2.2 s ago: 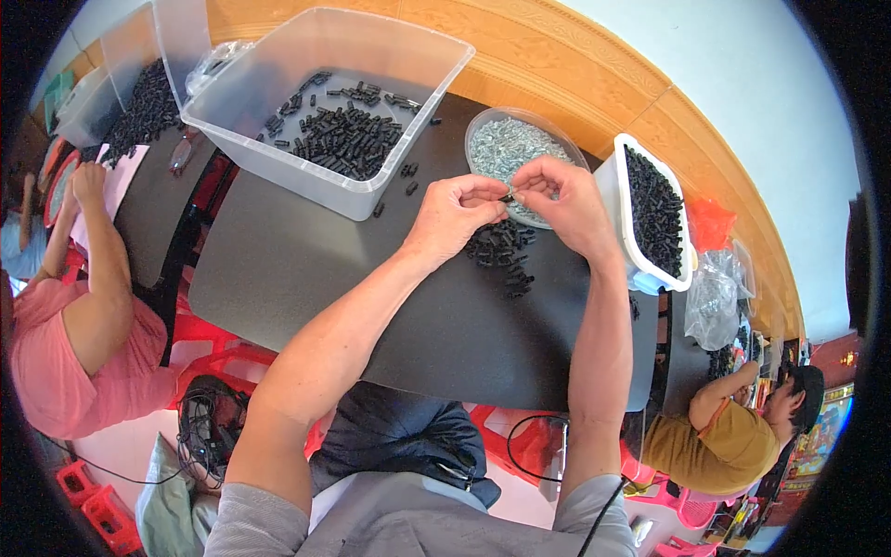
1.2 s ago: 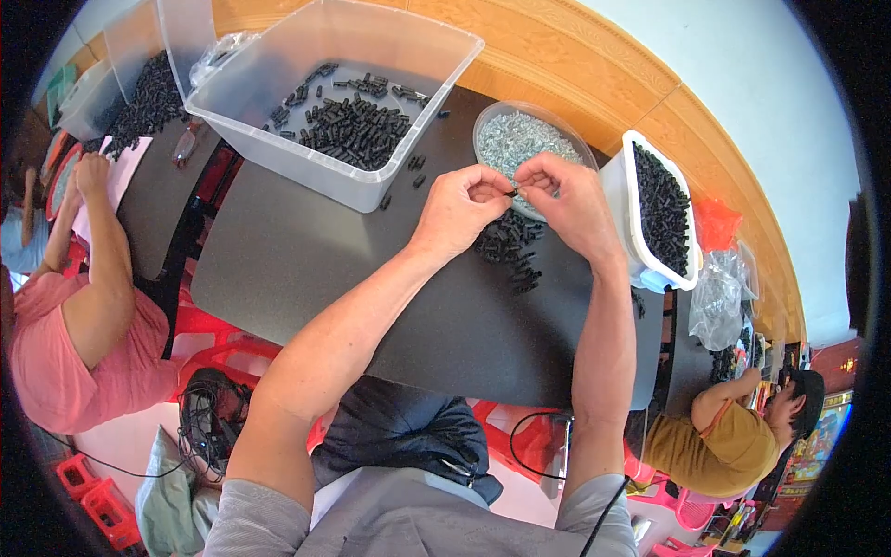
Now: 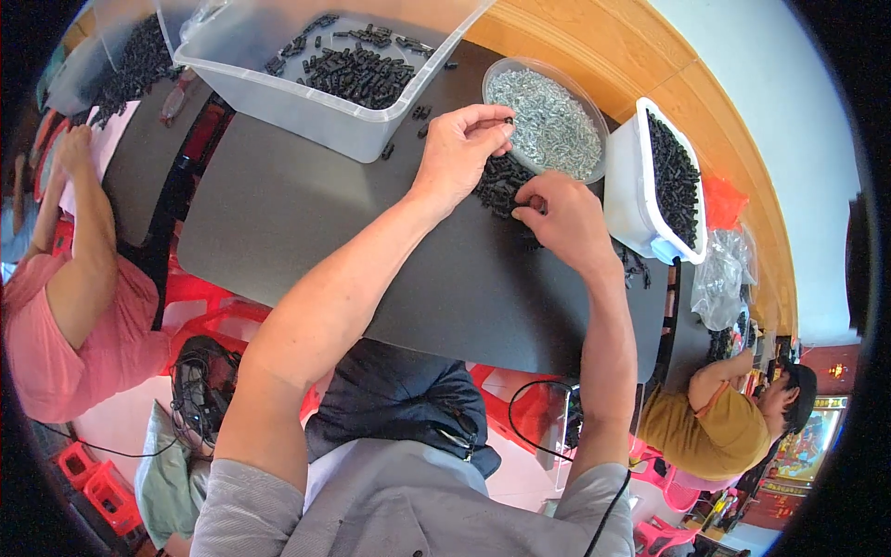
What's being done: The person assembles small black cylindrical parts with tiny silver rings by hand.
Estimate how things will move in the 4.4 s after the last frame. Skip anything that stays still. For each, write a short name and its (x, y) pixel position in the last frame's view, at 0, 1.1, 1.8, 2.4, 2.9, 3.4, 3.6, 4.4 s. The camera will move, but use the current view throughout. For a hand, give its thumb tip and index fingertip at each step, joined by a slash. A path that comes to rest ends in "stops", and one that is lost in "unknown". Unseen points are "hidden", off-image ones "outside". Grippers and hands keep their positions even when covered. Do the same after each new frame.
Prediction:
small black cylindrical housing: (510, 121) (545, 187) (544, 193) (546, 196) (545, 189) (546, 183) (546, 192) (556, 198)
small black cylindrical insert: (530, 205) (556, 180) (551, 185) (550, 190) (553, 182) (555, 177) (557, 183) (558, 189)
left hand: (511, 126)/(513, 116) (538, 189)/(544, 180) (539, 190)/(542, 183) (541, 196)/(542, 189) (539, 191)/(539, 185) (542, 183)/(543, 173) (544, 206)/(556, 168) (547, 214)/(563, 178)
right hand: (523, 212)/(527, 202) (562, 184)/(564, 170) (559, 189)/(554, 176) (559, 192)/(553, 182) (557, 186)/(559, 172) (555, 186)/(551, 177) (554, 189)/(551, 183) (558, 186)/(552, 186)

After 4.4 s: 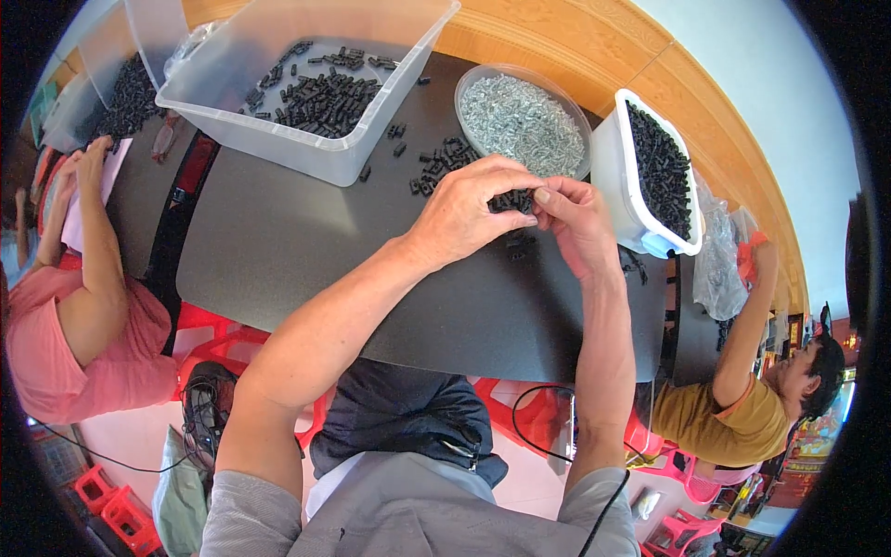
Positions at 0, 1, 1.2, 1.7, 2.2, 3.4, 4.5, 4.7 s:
left hand: (527, 220)/(539, 182) (530, 227)/(539, 188) (529, 226)/(535, 188) (526, 211)/(531, 184) (516, 179)/(510, 116) (495, 159)/(503, 143) (478, 138)/(483, 125) (475, 136)/(478, 125)
right hand: (536, 191)/(531, 192) (539, 202)/(528, 198) (536, 204)/(522, 199) (534, 193)/(521, 193) (540, 143)/(538, 150) (518, 191)/(516, 180) (546, 135)/(543, 128) (549, 154)/(542, 147)

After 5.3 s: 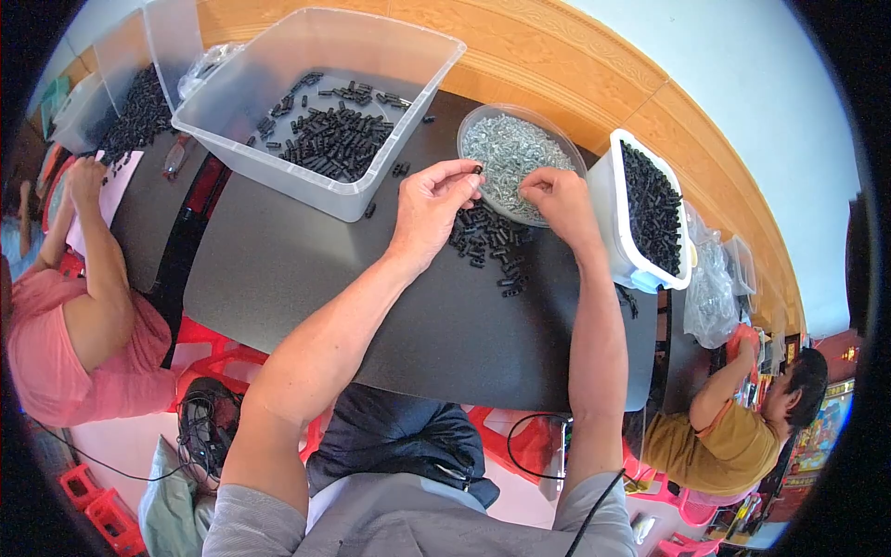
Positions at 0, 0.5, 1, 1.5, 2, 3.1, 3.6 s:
small black cylindrical housing: (477, 170) (485, 176) (497, 190) (497, 183) (499, 181) (504, 192) (503, 195)
tiny silver ring: (521, 192) (525, 180) (503, 183) hidden hidden hidden hidden
left hand: (476, 179)/(479, 164) (481, 181)/(485, 170) (494, 195)/(499, 184) (493, 189)/(497, 179) (495, 189)/(497, 178) (499, 197)/(504, 189) (497, 196)/(503, 193)
right hand: (527, 192)/(528, 187) (526, 184)/(524, 180) (511, 184)/(505, 179) (527, 192)/(524, 186) (513, 257)/(519, 253) (519, 182)/(513, 178) (516, 184)/(509, 180)

